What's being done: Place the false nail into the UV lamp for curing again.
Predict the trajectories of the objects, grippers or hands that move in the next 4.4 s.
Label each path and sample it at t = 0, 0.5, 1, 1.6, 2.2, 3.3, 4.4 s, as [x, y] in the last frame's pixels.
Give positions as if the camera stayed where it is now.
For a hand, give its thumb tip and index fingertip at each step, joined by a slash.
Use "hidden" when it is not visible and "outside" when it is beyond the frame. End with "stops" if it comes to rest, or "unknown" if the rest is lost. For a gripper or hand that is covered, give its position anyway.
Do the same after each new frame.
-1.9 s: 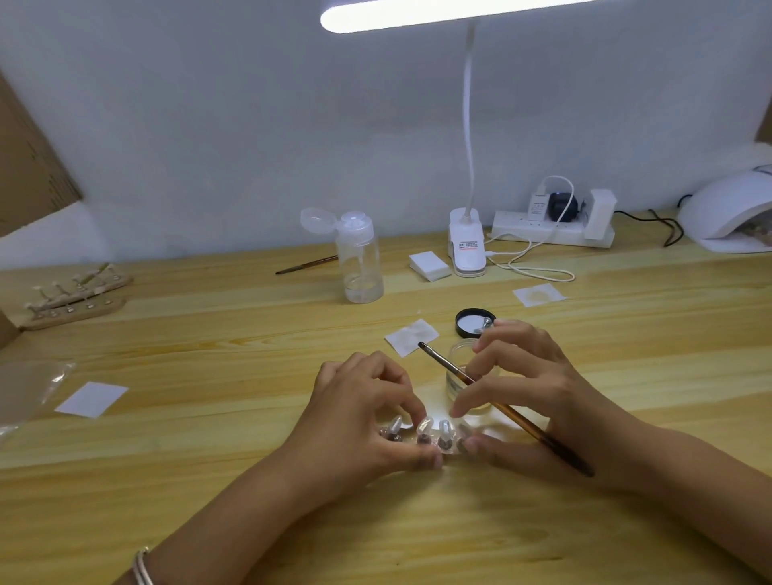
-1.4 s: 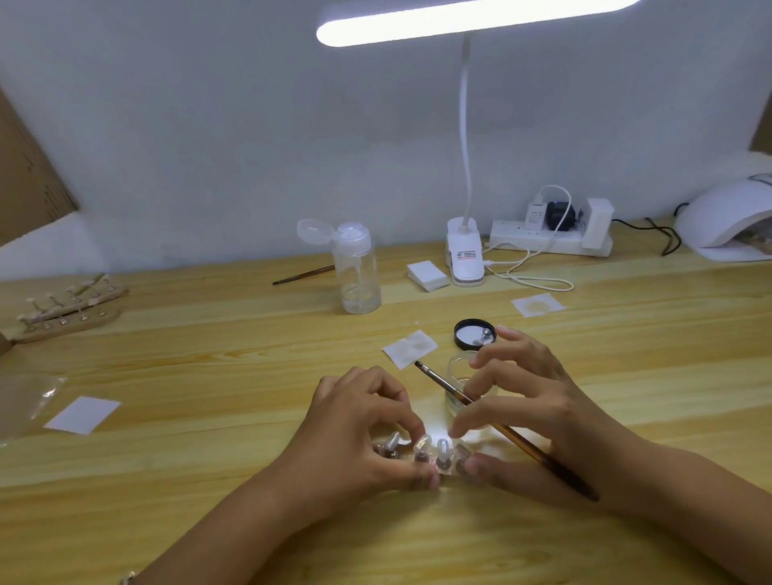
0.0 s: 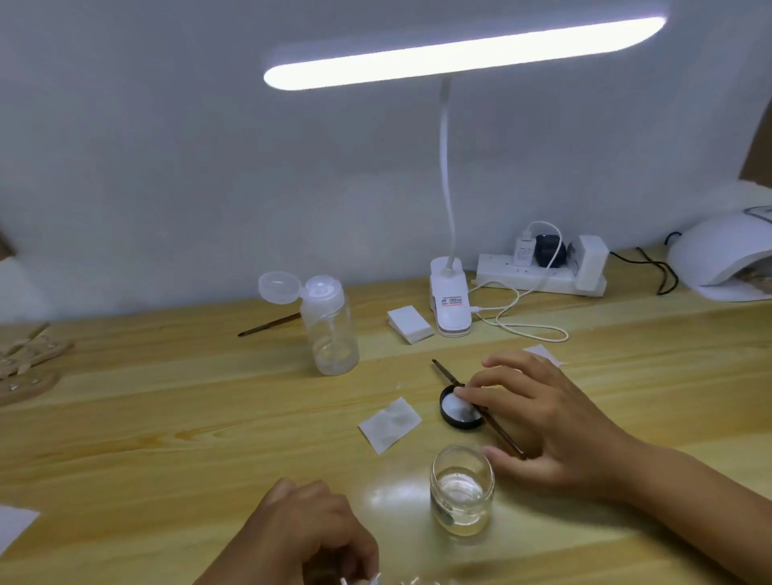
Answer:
clear false nail holder strip: hidden hidden hidden [732, 356] [728, 352] [717, 345] outside
clear false nail holder strip: [759, 279] [759, 279] outside outside outside outside hidden

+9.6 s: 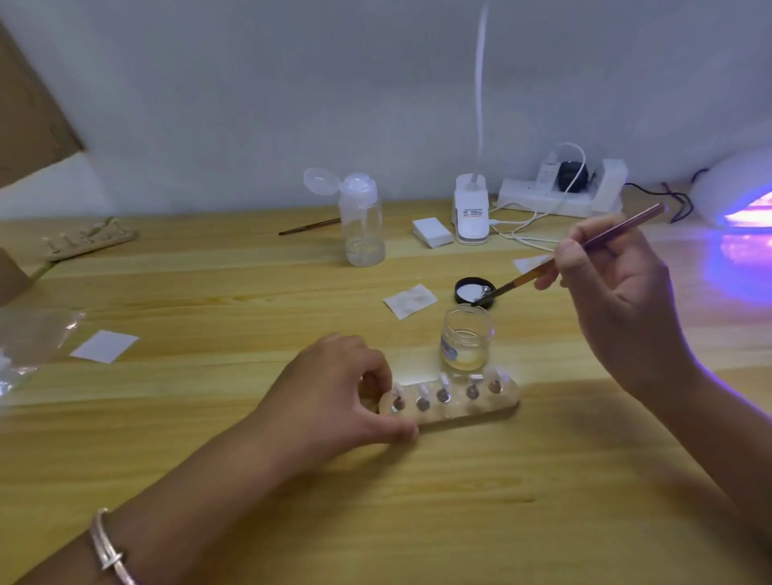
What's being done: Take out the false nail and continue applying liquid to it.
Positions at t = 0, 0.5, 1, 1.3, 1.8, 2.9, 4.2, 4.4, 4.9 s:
brown-handled nail brush: [569, 253] [551, 274] [536, 283] [526, 289] [528, 292] [577, 302] [509, 355] stops
wooden false nail holder: [449, 402] [476, 401] stops
false nail on a metal peg: [398, 397] [417, 388] [422, 392] [424, 395] [428, 400] [410, 370] [409, 363] stops
left hand: [423, 436]/[391, 395] [429, 415]/[425, 390] [428, 403]/[427, 396] [430, 399]/[430, 401] [427, 394]/[423, 397] [412, 380]/[418, 379] [411, 374]/[410, 365] stops
right hand: [565, 238]/[566, 242] [535, 267]/[545, 269] [517, 284]/[524, 283] [511, 293]/[513, 293] [515, 296]/[513, 294] [553, 299]/[560, 294] [498, 347]/[501, 326] [495, 348]/[499, 325] [499, 353]/[503, 338]

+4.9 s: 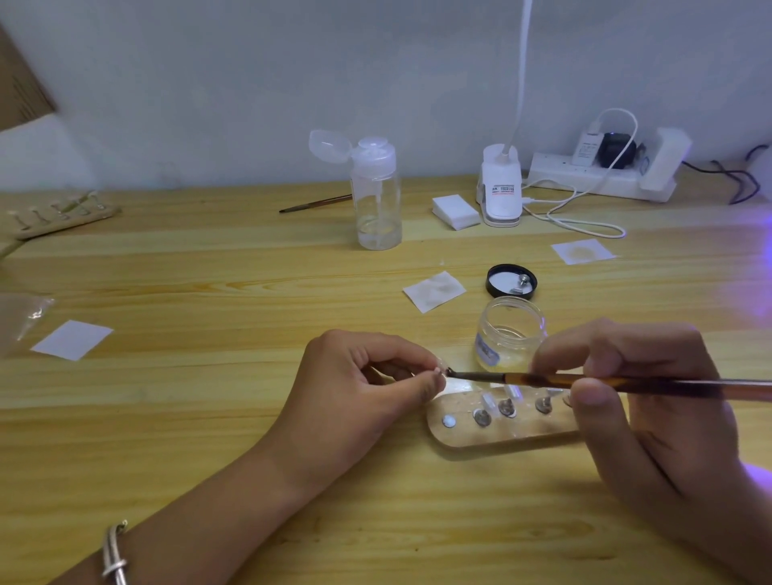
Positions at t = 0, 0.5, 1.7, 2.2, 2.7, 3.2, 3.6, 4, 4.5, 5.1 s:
brown-handled nail brush: [613, 384] [609, 381] [611, 374] [613, 382] [620, 384] [621, 380] [622, 378] [619, 371] [602, 359] [603, 373]
right hand: [588, 371]/[603, 352] [578, 375]/[595, 354] [581, 365]/[596, 344] [580, 370]/[595, 348] [589, 369]/[599, 353] [593, 364]/[604, 347] [599, 362]/[612, 348] [592, 357]/[611, 339] [578, 356]/[591, 332] [576, 366]/[590, 345]

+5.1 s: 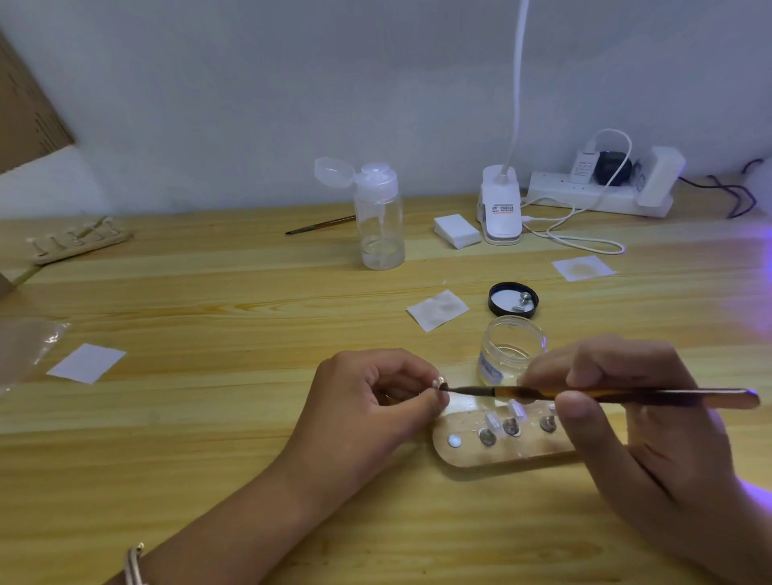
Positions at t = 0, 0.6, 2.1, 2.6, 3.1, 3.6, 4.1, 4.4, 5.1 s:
brown-handled nail brush: [601, 394] [613, 388] [604, 388] [599, 394] [625, 399] [598, 379] [602, 394] [591, 378] [619, 376]
right hand: [575, 387]/[587, 367] [591, 384]/[597, 365] [583, 377]/[581, 367] [574, 387]/[585, 371] [596, 385]/[608, 374] [578, 374]/[578, 357] [576, 382]/[578, 373] [571, 377]/[583, 356] [597, 370]/[606, 348]

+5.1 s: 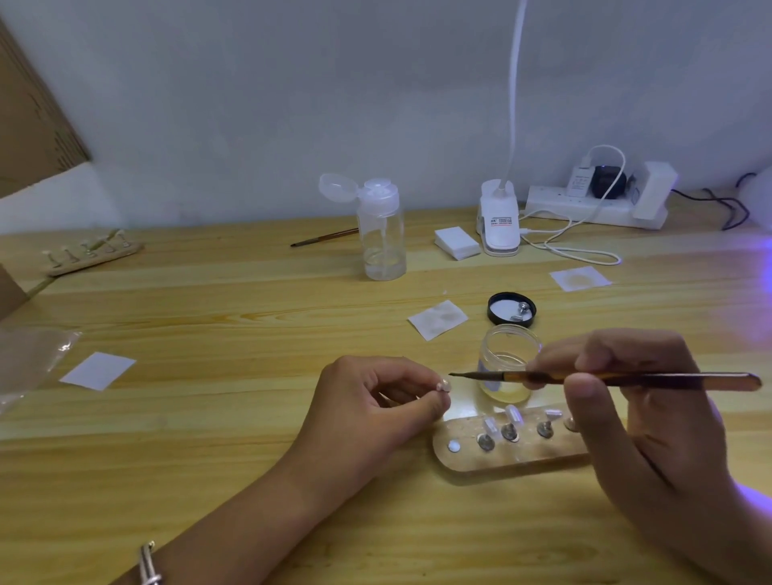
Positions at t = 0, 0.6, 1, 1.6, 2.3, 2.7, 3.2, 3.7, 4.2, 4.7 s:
brown-handled nail brush: [606, 379] [621, 387] [649, 324] [636, 323] [619, 318] [579, 330] [633, 332] [681, 334] [698, 331] [655, 370]
false nail on a metal peg: [443, 386] [443, 381] [446, 386] [471, 433] [468, 432] [455, 403] [454, 395] [450, 393] stops
left hand: [449, 398]/[452, 394] [448, 394]/[453, 390] [455, 401]/[455, 403] [486, 450]/[477, 436] [476, 441]/[474, 435] [456, 413]/[457, 415] [455, 411]/[460, 406] [451, 412]/[458, 410] [451, 411]/[459, 410] [448, 405]/[455, 408]
right hand: [586, 374]/[592, 352] [598, 371]/[593, 361] [638, 315]/[634, 306] [628, 314]/[620, 314] [602, 313]/[597, 316] [568, 329]/[559, 332] [616, 326]/[608, 333] [658, 323]/[650, 327] [675, 321]/[664, 323] [640, 354]/[612, 340]

